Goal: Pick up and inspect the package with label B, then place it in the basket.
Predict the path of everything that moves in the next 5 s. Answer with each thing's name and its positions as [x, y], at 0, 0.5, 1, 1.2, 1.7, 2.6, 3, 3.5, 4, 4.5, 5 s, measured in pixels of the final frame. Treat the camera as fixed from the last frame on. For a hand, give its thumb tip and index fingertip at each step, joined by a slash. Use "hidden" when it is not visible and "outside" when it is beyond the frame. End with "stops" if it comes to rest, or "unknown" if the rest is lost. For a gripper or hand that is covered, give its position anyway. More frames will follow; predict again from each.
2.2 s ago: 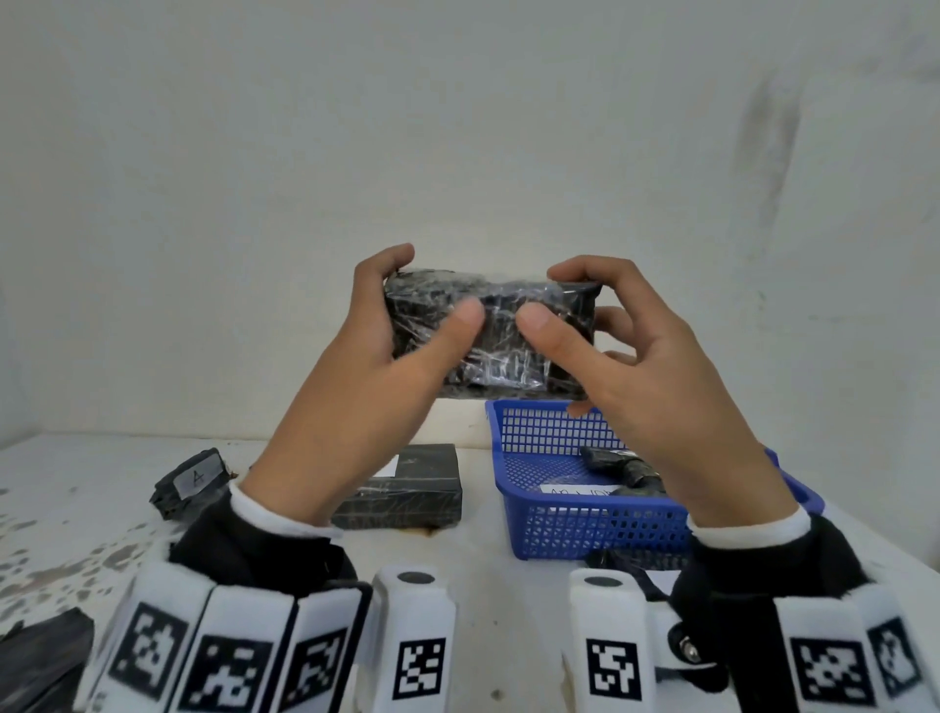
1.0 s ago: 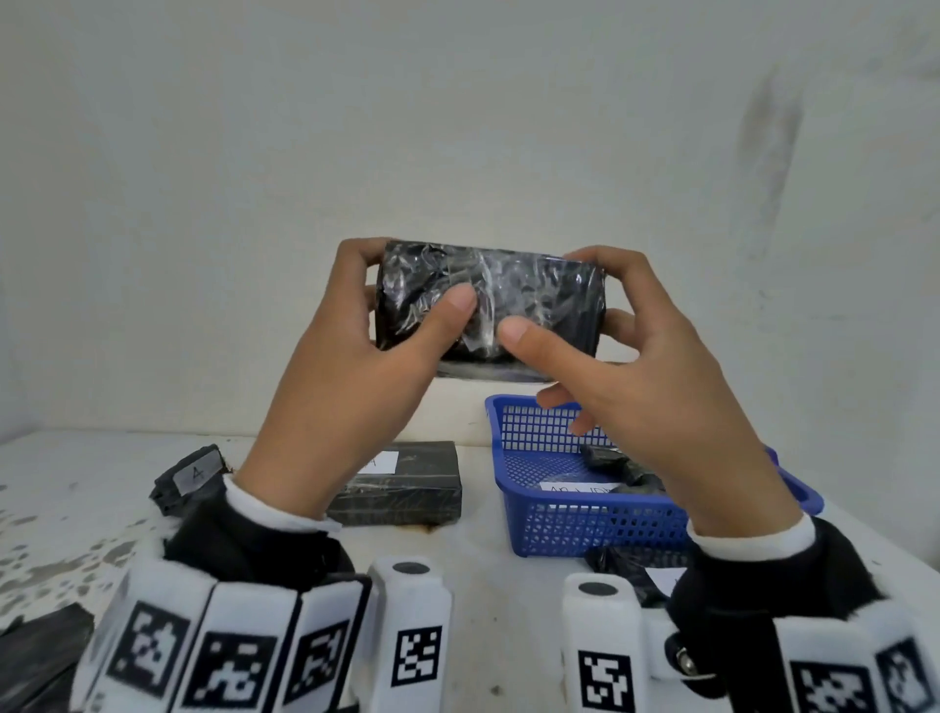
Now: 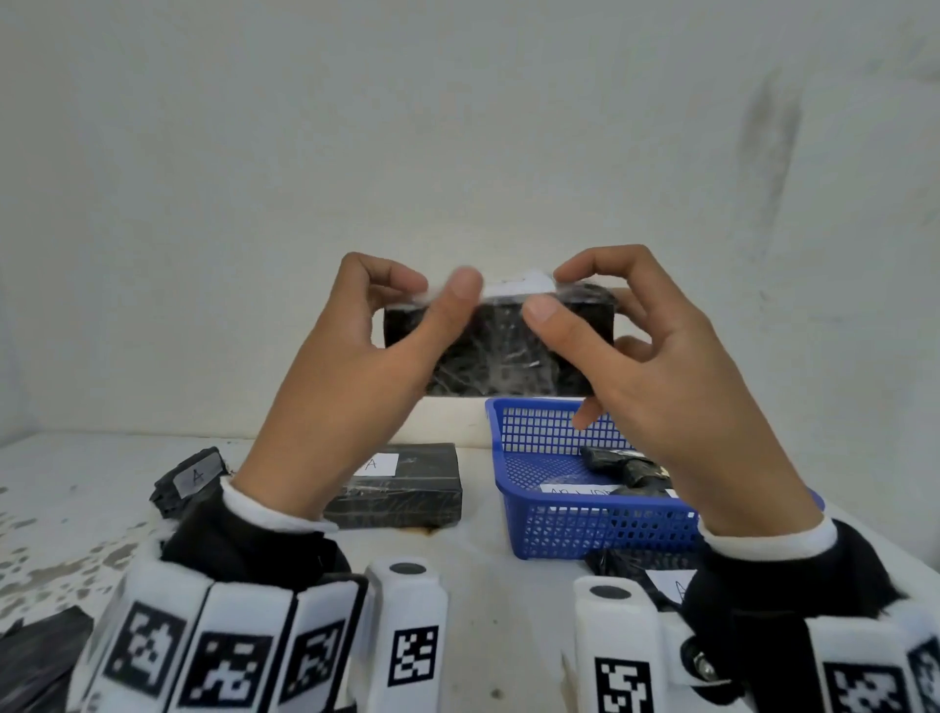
long black plastic-wrapped package labeled B: [499, 341] [501, 288] [508, 300] [499, 309] [508, 336] [500, 303] [500, 310] [497, 333] [490, 304] [504, 348] [519, 331]
left hand: [481, 254]/[438, 280] [458, 300]/[424, 221] [465, 297]/[439, 221] [452, 294]/[430, 238] [504, 292]/[434, 247] [475, 292]/[455, 251] [489, 288]/[452, 254] [479, 273]/[452, 281] [496, 310]/[434, 225] [543, 359]/[483, 255] [504, 320]/[501, 273]
right hand: [533, 301]/[552, 279] [565, 296]/[576, 203] [541, 308]/[575, 231] [561, 294]/[569, 242] [557, 298]/[570, 282] [535, 303]/[564, 233] [544, 300]/[560, 255] [555, 283]/[560, 289] [564, 272]/[546, 307] [544, 290]/[522, 257] [534, 315]/[541, 247]

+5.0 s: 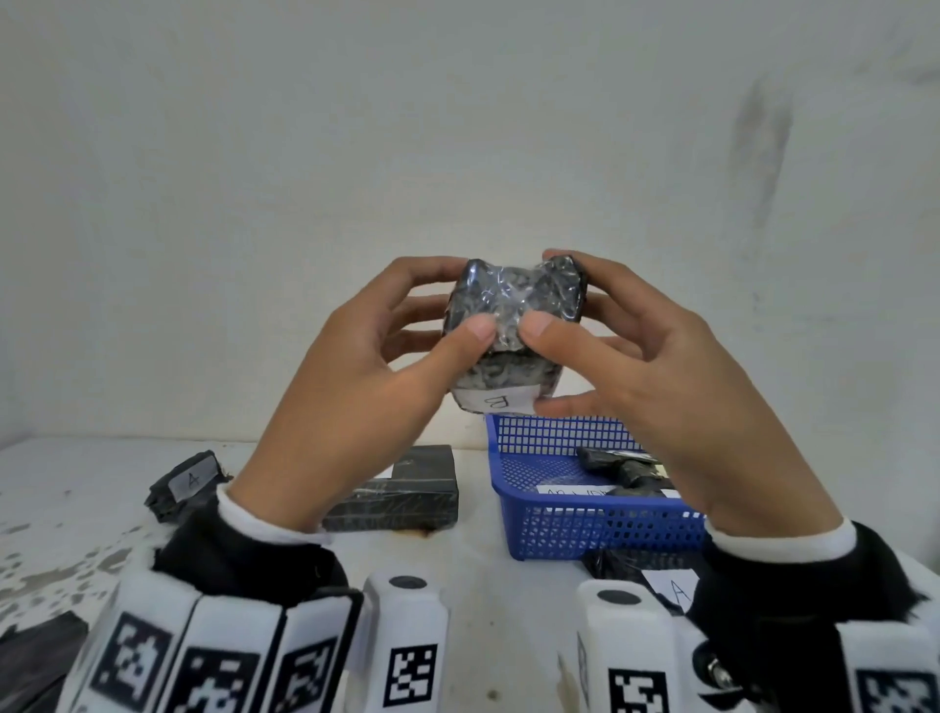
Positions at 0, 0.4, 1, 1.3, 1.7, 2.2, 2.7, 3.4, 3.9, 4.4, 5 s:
long black plastic-wrapped package labeled B: [513, 334] [500, 336] [486, 314] [486, 309] [501, 335] [511, 351] [497, 344] [504, 342] [473, 305] [485, 307] [477, 353]
left hand: [497, 323]/[494, 276] [499, 310]/[480, 291] [471, 336]/[438, 276] [498, 320]/[445, 243] [489, 319]/[459, 264] [518, 309]/[465, 254] [500, 291]/[463, 245] [487, 293]/[468, 300] [462, 333]/[443, 247] [483, 310]/[467, 281] [454, 273]/[453, 267]
right hand: [528, 317]/[534, 250] [529, 312]/[523, 262] [542, 308]/[539, 243] [527, 338]/[543, 230] [532, 321]/[525, 259] [538, 303]/[540, 263] [521, 313]/[533, 272] [517, 320]/[531, 293] [508, 333]/[532, 231] [516, 334]/[545, 225] [512, 339]/[533, 255]

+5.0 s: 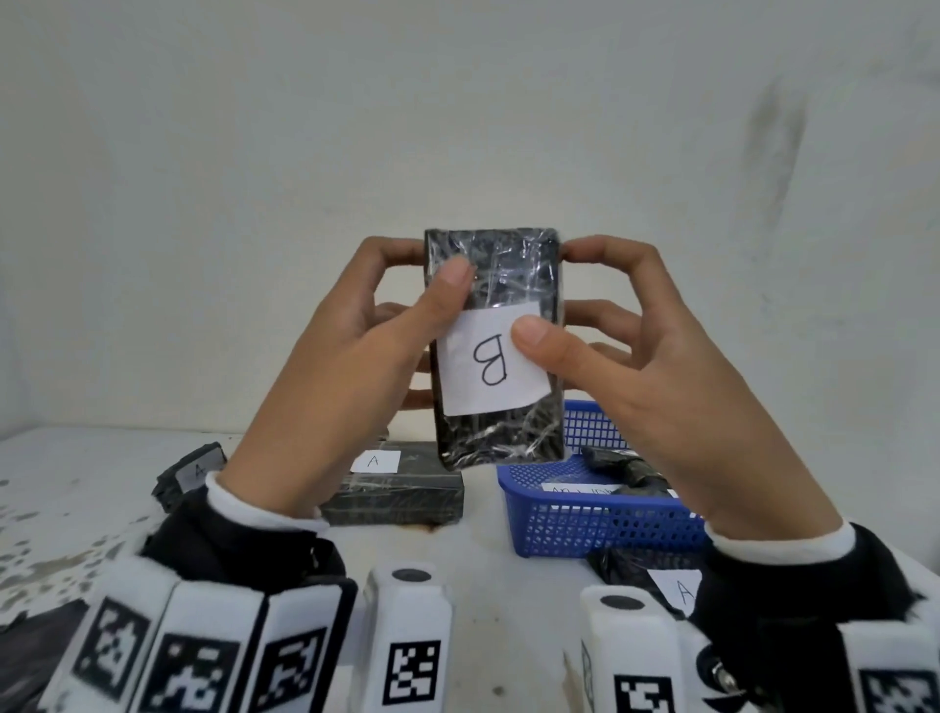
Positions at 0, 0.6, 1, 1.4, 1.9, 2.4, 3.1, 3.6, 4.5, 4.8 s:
long black plastic-wrapped package labeled B: [496, 347] [511, 333] [555, 387] [542, 573] [561, 574] stops
squarish black plastic-wrapped package labeled B: [26, 660] [26, 660] [26, 660] [26, 660] [26, 660] [26, 660] [230, 569] [502, 395] [544, 338] [537, 342]
left hand: [472, 266]/[469, 261] [547, 424]/[494, 301] [554, 462]/[497, 352] [533, 596]/[492, 530] [548, 585]/[465, 509] [185, 540]/[166, 560] [130, 661]/[196, 563] [491, 404]/[466, 353] [570, 381]/[511, 236] [556, 358]/[525, 260]
right hand: [530, 334]/[550, 250] [557, 298]/[581, 308] [630, 324]/[620, 344] [688, 536]/[689, 541] [685, 600]/[687, 576] [567, 551]/[570, 541] [398, 554]/[368, 468] [548, 387]/[542, 307] [580, 382]/[591, 263] [577, 357]/[589, 275]

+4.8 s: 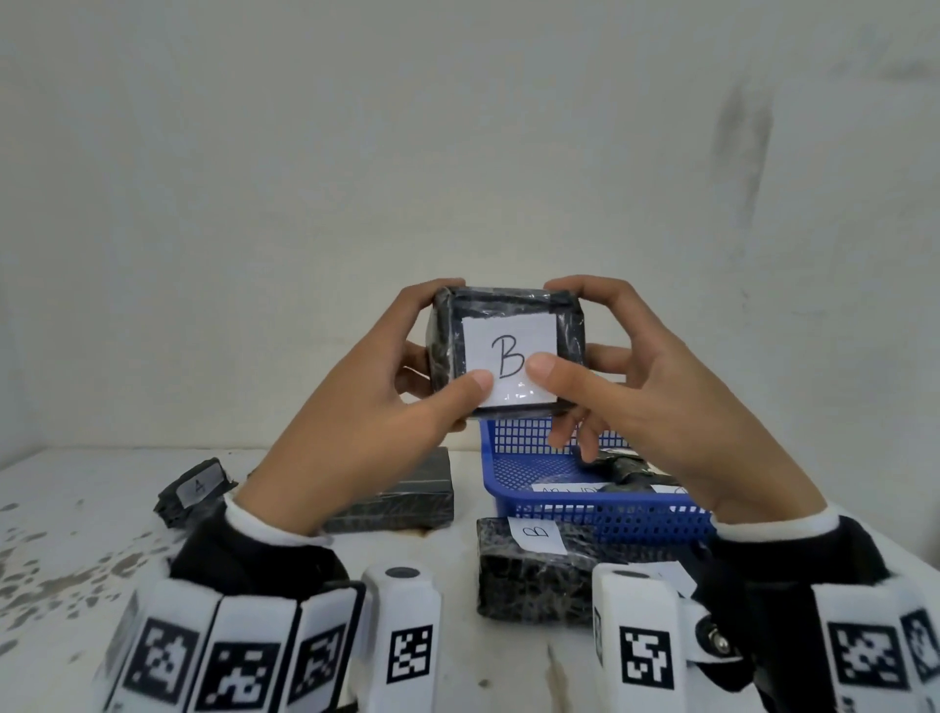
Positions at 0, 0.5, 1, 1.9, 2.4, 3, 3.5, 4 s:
squarish black plastic-wrapped package labeled B: [507, 351] [505, 364] [504, 368] [497, 342] [502, 372] [494, 337] [486, 355] [494, 357]
left hand: [506, 370]/[480, 279] [493, 343]/[486, 316] [478, 328]/[462, 307] [483, 330]/[473, 334] [492, 315]/[484, 349] [500, 358]/[455, 292] [471, 347]/[450, 294] [470, 332]/[455, 296]
right hand: [526, 367]/[540, 290] [533, 342]/[538, 314] [536, 332]/[533, 304] [520, 358]/[518, 312] [526, 356]/[514, 329] [518, 351]/[528, 270] [509, 354]/[508, 291] [516, 336]/[508, 294]

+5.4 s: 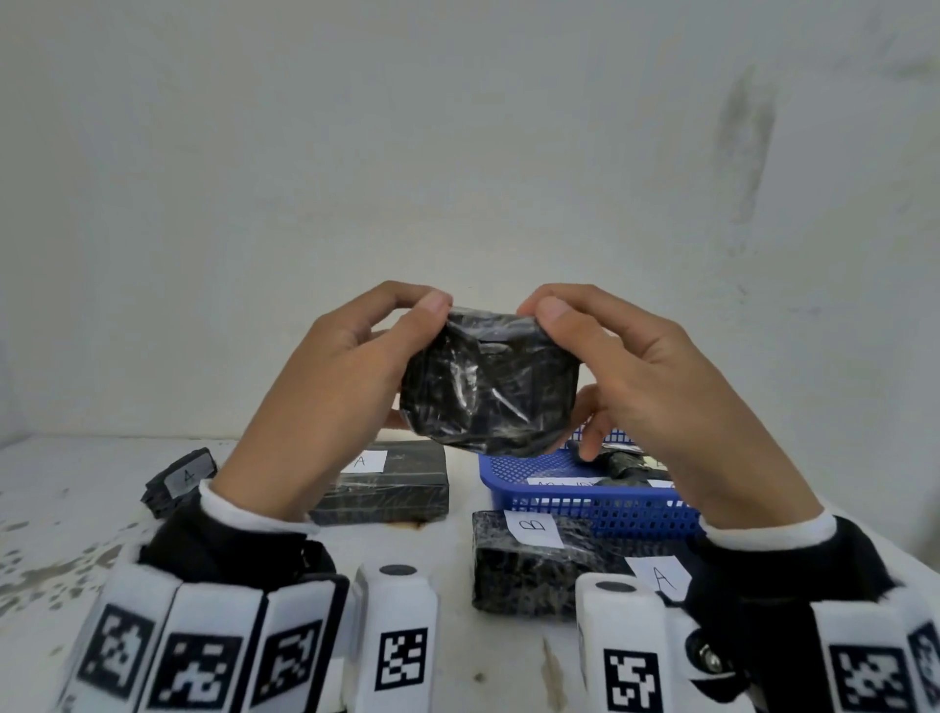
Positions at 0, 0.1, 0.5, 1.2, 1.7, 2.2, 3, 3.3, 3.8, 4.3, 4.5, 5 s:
squarish black plastic-wrapped package labeled B: [489, 381] [485, 380] [486, 373] [490, 347] [486, 326] [493, 318] [499, 351] [501, 323] [493, 327] [511, 335] [525, 309] [502, 320]
left hand: [445, 299]/[470, 318] [440, 299]/[470, 313] [450, 323]/[462, 322] [497, 318]/[473, 283] [456, 314]/[445, 286] [476, 334]/[453, 243] [483, 296]/[448, 275] [464, 276]/[444, 279] [473, 292]/[465, 307] [469, 253]/[504, 263] [489, 315]/[487, 310] [505, 304]/[475, 246]
right hand: [540, 302]/[507, 323] [534, 311]/[506, 324] [512, 324]/[511, 303] [521, 334]/[501, 297] [513, 325]/[538, 242] [515, 334]/[535, 245] [527, 314]/[535, 286] [547, 296]/[546, 264] [517, 310]/[520, 272] [530, 299]/[540, 308] [574, 267]/[557, 295] [532, 297]/[522, 264]

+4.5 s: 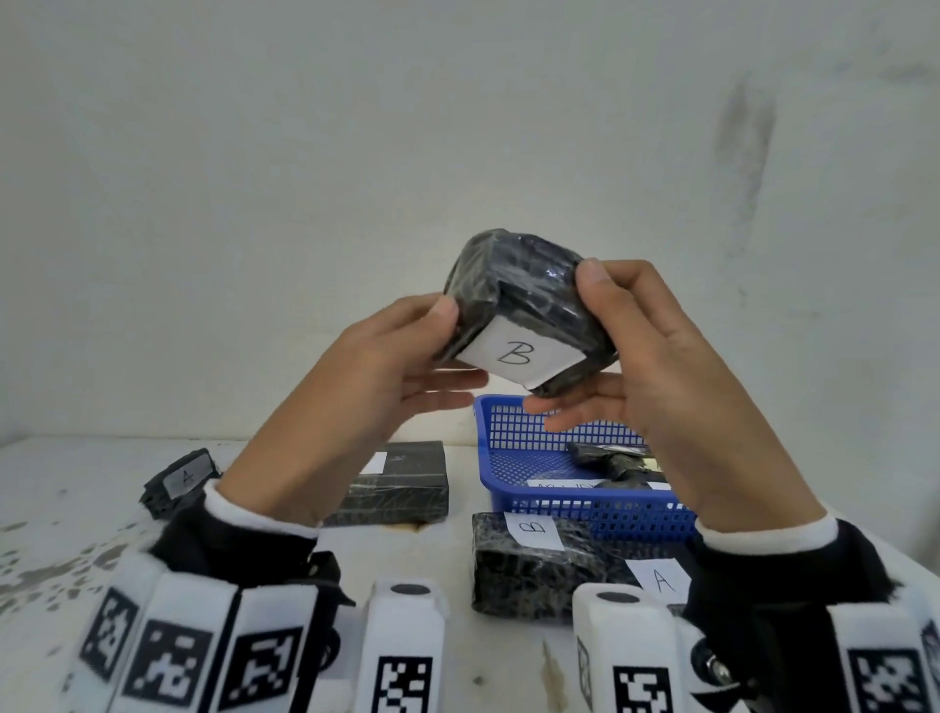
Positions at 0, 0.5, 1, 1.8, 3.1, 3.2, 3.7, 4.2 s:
squarish black plastic-wrapped package labeled B: [526, 310] [503, 321] [501, 321] [506, 321] [497, 364] [496, 364] [501, 376] [491, 359]
left hand: [490, 316]/[488, 312] [507, 305]/[476, 247] [471, 294]/[472, 256] [498, 301]/[473, 291] [512, 333]/[490, 291] [493, 342]/[486, 291] [508, 319]/[490, 312] [494, 298]/[473, 285]
right hand: [576, 269]/[558, 297] [534, 299]/[524, 265] [535, 317]/[528, 268] [524, 322]/[520, 288] [507, 332]/[509, 289] [509, 326]/[510, 276] [524, 314]/[517, 295] [510, 326]/[515, 257]

